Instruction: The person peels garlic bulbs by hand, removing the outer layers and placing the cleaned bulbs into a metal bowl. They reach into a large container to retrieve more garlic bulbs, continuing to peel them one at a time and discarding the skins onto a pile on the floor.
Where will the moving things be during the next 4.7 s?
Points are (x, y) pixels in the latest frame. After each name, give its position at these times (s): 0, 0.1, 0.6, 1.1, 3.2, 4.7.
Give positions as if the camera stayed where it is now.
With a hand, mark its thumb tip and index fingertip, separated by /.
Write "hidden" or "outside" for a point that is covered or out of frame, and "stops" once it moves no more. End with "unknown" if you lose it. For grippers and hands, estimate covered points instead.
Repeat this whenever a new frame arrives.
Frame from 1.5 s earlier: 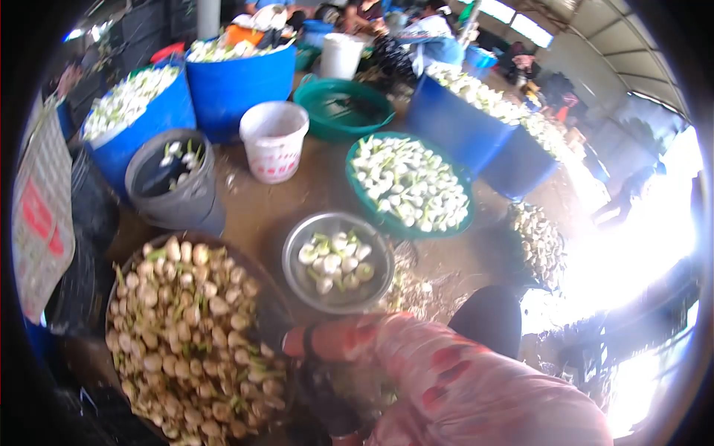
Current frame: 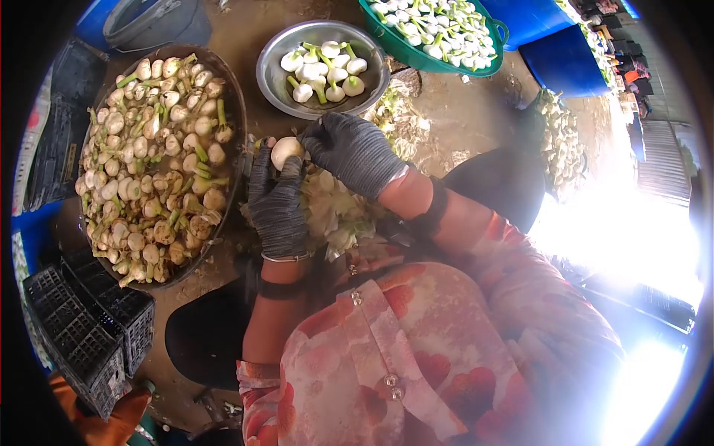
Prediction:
garlic bulb with green stem: (287, 153) (286, 154) (276, 147) (295, 143) (362, 57) hidden
left hand: (294, 156)/(275, 140) (294, 156)/(274, 140) (277, 153)/(267, 129) (313, 158)/(296, 128) (302, 155)/(260, 132) (304, 156)/(280, 137)
right hand: (308, 144)/(316, 143) (308, 146)/(315, 144) (339, 122)/(341, 118) (316, 137)/(325, 133) (389, 40)/(347, 50) (314, 142)/(318, 137)

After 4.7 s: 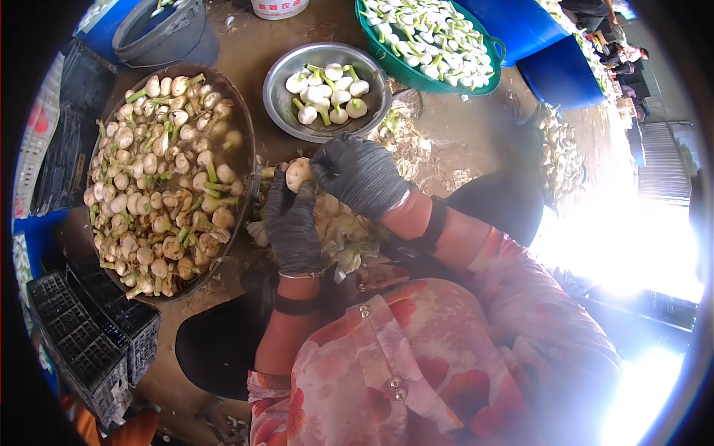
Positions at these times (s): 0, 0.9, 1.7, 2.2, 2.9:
garlic bulb with green stem: (299, 174) (307, 167) (327, 194) (340, 200) (324, 192)
left hand: (312, 181)/(289, 162) (312, 178)/(298, 155) (344, 204)/(334, 168) (362, 219)/(342, 159) (333, 201)/(307, 160)
right hand: (321, 167)/(325, 163) (332, 153)/(335, 153) (342, 183)/(337, 167) (351, 189)/(351, 181) (349, 165)/(355, 161)

